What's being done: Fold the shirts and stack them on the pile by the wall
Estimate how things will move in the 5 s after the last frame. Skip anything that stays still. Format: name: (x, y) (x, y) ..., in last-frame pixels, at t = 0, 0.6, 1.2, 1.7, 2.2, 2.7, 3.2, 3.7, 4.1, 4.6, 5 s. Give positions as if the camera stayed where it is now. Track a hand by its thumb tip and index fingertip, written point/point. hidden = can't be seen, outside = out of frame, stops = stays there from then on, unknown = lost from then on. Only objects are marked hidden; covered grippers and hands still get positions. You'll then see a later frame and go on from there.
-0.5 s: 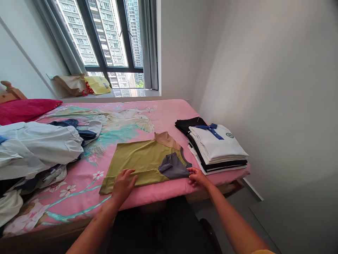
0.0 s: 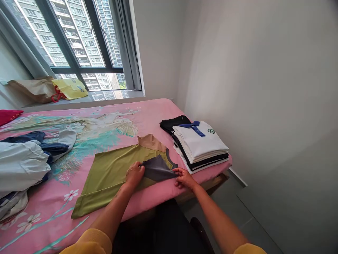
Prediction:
left hand: (142, 166)/(143, 167) (152, 165)/(151, 160) (145, 166)/(144, 164) (147, 173)/(143, 167) (144, 172)/(142, 167) (153, 161)/(150, 163) (151, 162)/(151, 161) (150, 158)/(149, 156) (117, 183)/(121, 178) (137, 194)/(142, 186) (144, 194)/(143, 179)
right hand: (177, 180)/(173, 171) (176, 173)/(174, 171) (176, 174)/(174, 170) (174, 177)/(173, 169) (173, 172)/(173, 170) stops

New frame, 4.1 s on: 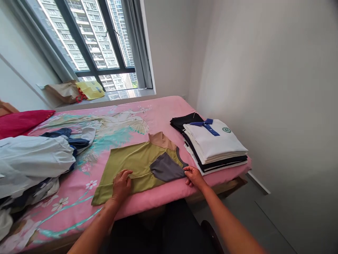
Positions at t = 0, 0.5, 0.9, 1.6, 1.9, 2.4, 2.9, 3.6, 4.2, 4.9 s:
left hand: (129, 177)/(133, 172) (148, 189)/(152, 182) (154, 190)/(154, 175) (155, 189)/(153, 174) (155, 190)/(153, 175) (116, 194)/(115, 183) (124, 195)/(126, 182) (157, 164)/(154, 160) (160, 164)/(158, 164) (161, 164)/(159, 163)
right hand: (185, 171)/(184, 170) (184, 174)/(184, 171) (185, 173)/(184, 170) (190, 173)/(189, 171) (172, 186)/(172, 173) (173, 188)/(174, 175) unknown

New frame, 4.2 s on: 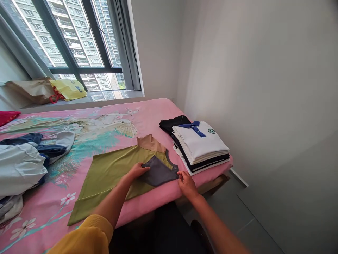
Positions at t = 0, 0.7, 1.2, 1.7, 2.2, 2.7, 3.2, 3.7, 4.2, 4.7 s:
olive green T-shirt with gray and tan sleeves: (125, 176) (125, 176) (125, 175) (124, 175) (125, 175) (130, 176) (131, 177) (130, 177) (132, 179) (129, 178)
left hand: (149, 168)/(147, 169) (150, 169)/(148, 168) (144, 166)/(146, 161) (150, 179)/(152, 172) (150, 183)/(150, 171) (119, 175)/(118, 168) (115, 161)/(117, 158) (119, 157)/(115, 152) stops
right hand: (181, 180)/(177, 174) (178, 177)/(177, 178) (178, 178)/(178, 178) (153, 174)/(148, 173) (149, 174)/(149, 166) (152, 173)/(153, 163) (152, 173)/(152, 164) (147, 157)/(148, 155) (148, 140)/(150, 138) (146, 148)/(144, 148)

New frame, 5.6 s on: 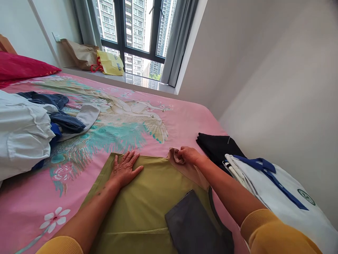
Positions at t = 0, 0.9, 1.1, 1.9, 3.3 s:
olive green T-shirt with gray and tan sleeves: (151, 209) (152, 209) (152, 207) (152, 208) (151, 221)
right hand: (180, 157)/(180, 156) (184, 155)/(185, 154) (183, 153)/(183, 152) (186, 148)/(186, 148) (189, 167)/(186, 167)

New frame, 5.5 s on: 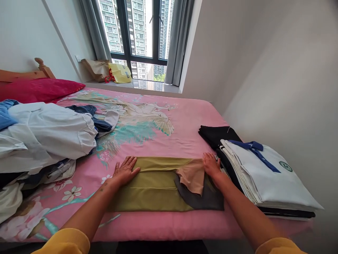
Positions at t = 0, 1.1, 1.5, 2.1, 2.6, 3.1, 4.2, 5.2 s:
left hand: (138, 167)/(136, 158) (192, 163)/(195, 164) (193, 184)/(196, 177) (182, 175)/(185, 174) (179, 177)/(183, 173) (181, 186)/(190, 176) (197, 183)/(203, 175) (200, 189)/(205, 179)

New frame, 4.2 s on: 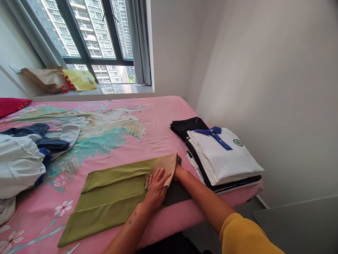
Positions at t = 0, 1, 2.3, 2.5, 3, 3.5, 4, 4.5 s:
olive green T-shirt with gray and tan sleeves: (129, 194) (130, 195) (136, 193) (137, 193) (133, 197) (136, 194) stops
left hand: (165, 183)/(170, 174) (169, 187)/(173, 176) (140, 181)/(141, 171) (134, 184)/(133, 173) (69, 208)/(70, 215) unknown
right hand: (167, 165)/(165, 164) (181, 158)/(181, 154) (160, 170)/(161, 161) (151, 178)/(154, 165) (177, 190)/(175, 181) (189, 197)/(188, 191) (190, 196)/(189, 190) (193, 194)/(190, 187)

